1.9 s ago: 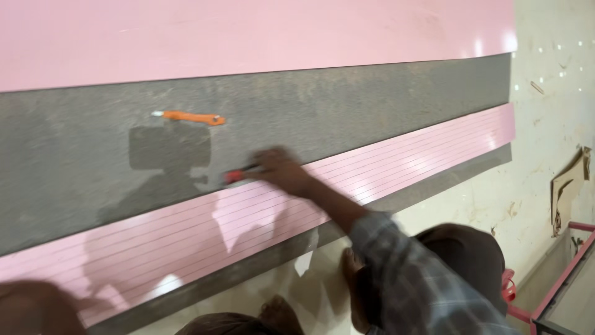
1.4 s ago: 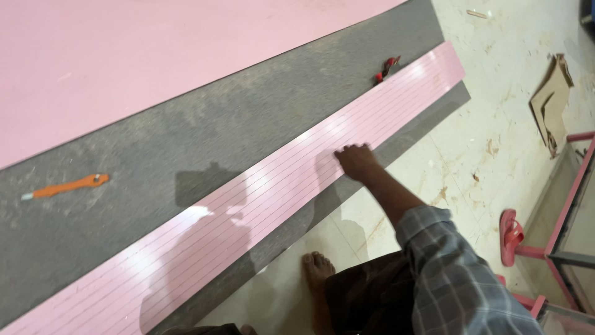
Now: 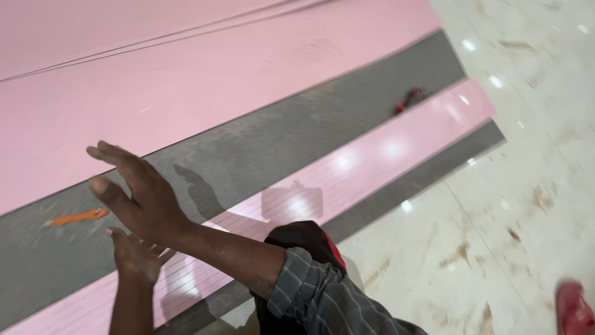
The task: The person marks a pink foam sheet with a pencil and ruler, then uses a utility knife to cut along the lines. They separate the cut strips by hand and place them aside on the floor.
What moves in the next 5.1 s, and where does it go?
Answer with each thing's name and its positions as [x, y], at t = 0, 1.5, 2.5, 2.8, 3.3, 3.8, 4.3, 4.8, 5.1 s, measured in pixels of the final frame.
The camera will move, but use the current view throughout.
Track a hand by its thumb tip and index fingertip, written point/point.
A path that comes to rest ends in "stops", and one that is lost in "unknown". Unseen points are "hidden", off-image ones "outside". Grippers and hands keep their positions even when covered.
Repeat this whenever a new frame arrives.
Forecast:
long narrow pink sheet with scored lines: [246, 219] outside outside hidden hidden hidden hidden outside outside
left hand: [103, 217]/[130, 207] outside outside outside unknown
right hand: [101, 189]/[98, 164] outside/[118, 313] outside outside outside outside outside outside outside

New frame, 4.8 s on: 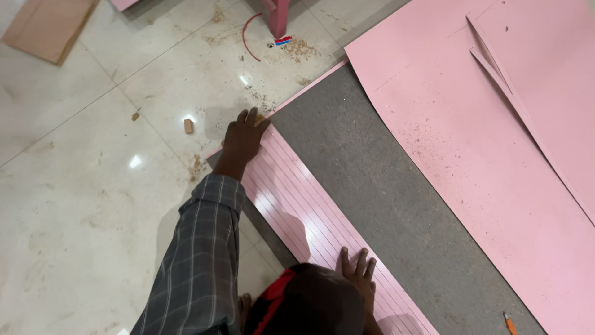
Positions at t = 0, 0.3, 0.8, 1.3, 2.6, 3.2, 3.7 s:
long narrow pink sheet with scored lines: [335, 242] [324, 215] [326, 218] [328, 222] [428, 308] [448, 308] [401, 279]
left hand: [261, 147]/[267, 123] [257, 139]/[274, 119] [255, 139]/[273, 119] [255, 133]/[271, 123] [270, 225]/[281, 202] [264, 194]/[280, 172] [256, 189]/[274, 171]
right hand: [323, 279]/[347, 249] [325, 279]/[347, 252] [324, 279]/[347, 252] [329, 280]/[333, 265] [302, 258]/[338, 227] [302, 261]/[338, 227] [289, 254]/[333, 225]

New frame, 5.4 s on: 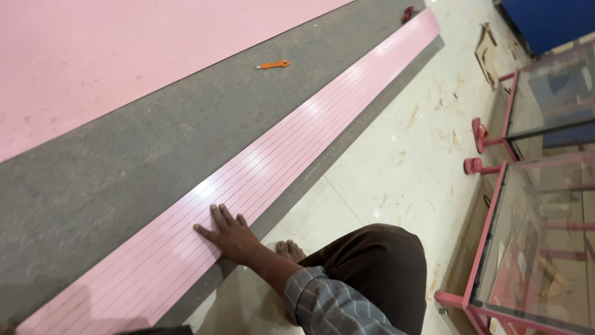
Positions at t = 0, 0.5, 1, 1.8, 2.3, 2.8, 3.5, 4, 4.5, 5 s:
long narrow pink sheet with scored lines: [265, 167] [265, 163] [258, 168] [252, 182] [241, 206] [225, 206] [175, 229] [174, 218] [219, 209] [218, 201]
right hand: [218, 248]/[193, 225] [222, 254]/[197, 222] [222, 252]/[197, 223] [197, 238]/[182, 217] [149, 208]/[132, 181] [72, 246]/[30, 220] [95, 261]/[83, 253] [72, 292]/[59, 280] [96, 296]/[69, 279] [86, 273]/[89, 260]

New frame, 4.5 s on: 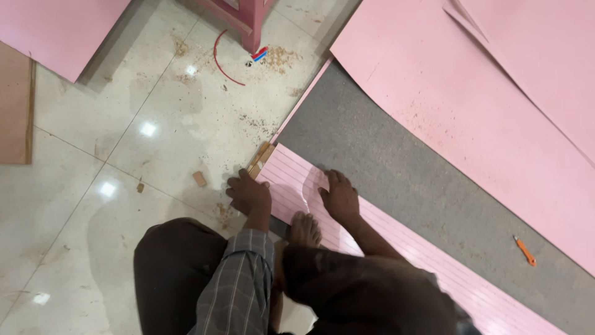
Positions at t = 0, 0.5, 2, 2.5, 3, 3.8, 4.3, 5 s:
long narrow pink sheet with scored lines: [418, 256] [415, 251] [439, 267] [488, 302] [464, 274] [447, 233] [442, 229] [455, 258]
left hand: [266, 181]/[240, 170] [266, 180]/[244, 168] [273, 168]/[275, 154] [277, 167]/[268, 158] [283, 143]/[284, 141] [276, 147]/[279, 141] [280, 147]/[284, 140] [328, 178]/[328, 171]
right hand: [320, 189]/[328, 170] [321, 174]/[327, 172] [338, 224]/[341, 205] [333, 228]/[334, 214] [308, 204]/[309, 194] [292, 156]/[297, 152] [291, 155]/[300, 152] [339, 184]/[342, 179]

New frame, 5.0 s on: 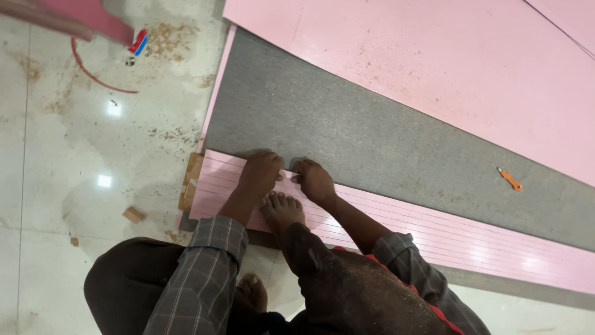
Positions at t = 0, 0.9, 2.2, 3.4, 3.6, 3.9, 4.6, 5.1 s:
long narrow pink sheet with scored lines: [428, 237] [418, 229] [416, 233] [436, 236] [441, 240] [443, 239] [465, 258] [506, 264]
left hand: [280, 177]/[278, 170] [267, 175]/[265, 165] [322, 192]/[320, 185] [368, 204]/[367, 196] [371, 201]/[371, 195] [372, 199]/[377, 194] [357, 231]/[360, 219] [380, 231]/[383, 221]
right hand: [294, 179]/[297, 173] [277, 176]/[279, 166] [341, 193]/[344, 189] [386, 205]/[390, 199] [386, 203]/[391, 203] [389, 207]/[405, 194] [389, 243]/[399, 218] [447, 248]/[447, 225]

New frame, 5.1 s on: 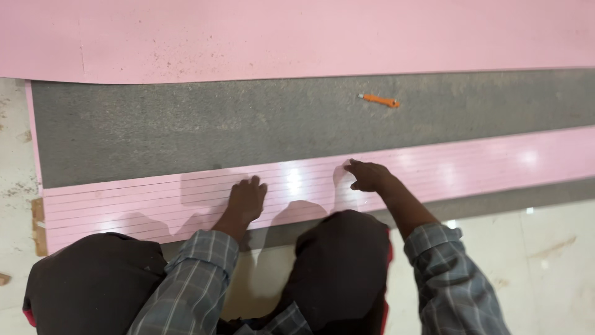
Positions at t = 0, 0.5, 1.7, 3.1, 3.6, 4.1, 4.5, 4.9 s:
long narrow pink sheet with scored lines: [404, 172] [404, 172] [375, 173] [387, 168] [397, 166] [415, 171] [390, 179] [387, 180]
left hand: [260, 198]/[262, 188] [265, 213]/[262, 195] [277, 173]/[274, 167] [316, 163]/[313, 155] [332, 162]/[328, 156] [361, 160]/[357, 155] stops
right hand: [356, 190]/[348, 168] [353, 196]/[347, 169] [292, 172]/[294, 160] [327, 163]/[326, 150] [347, 156]/[347, 150] [376, 157]/[376, 154] [394, 154]/[393, 148] [395, 157]/[400, 143]

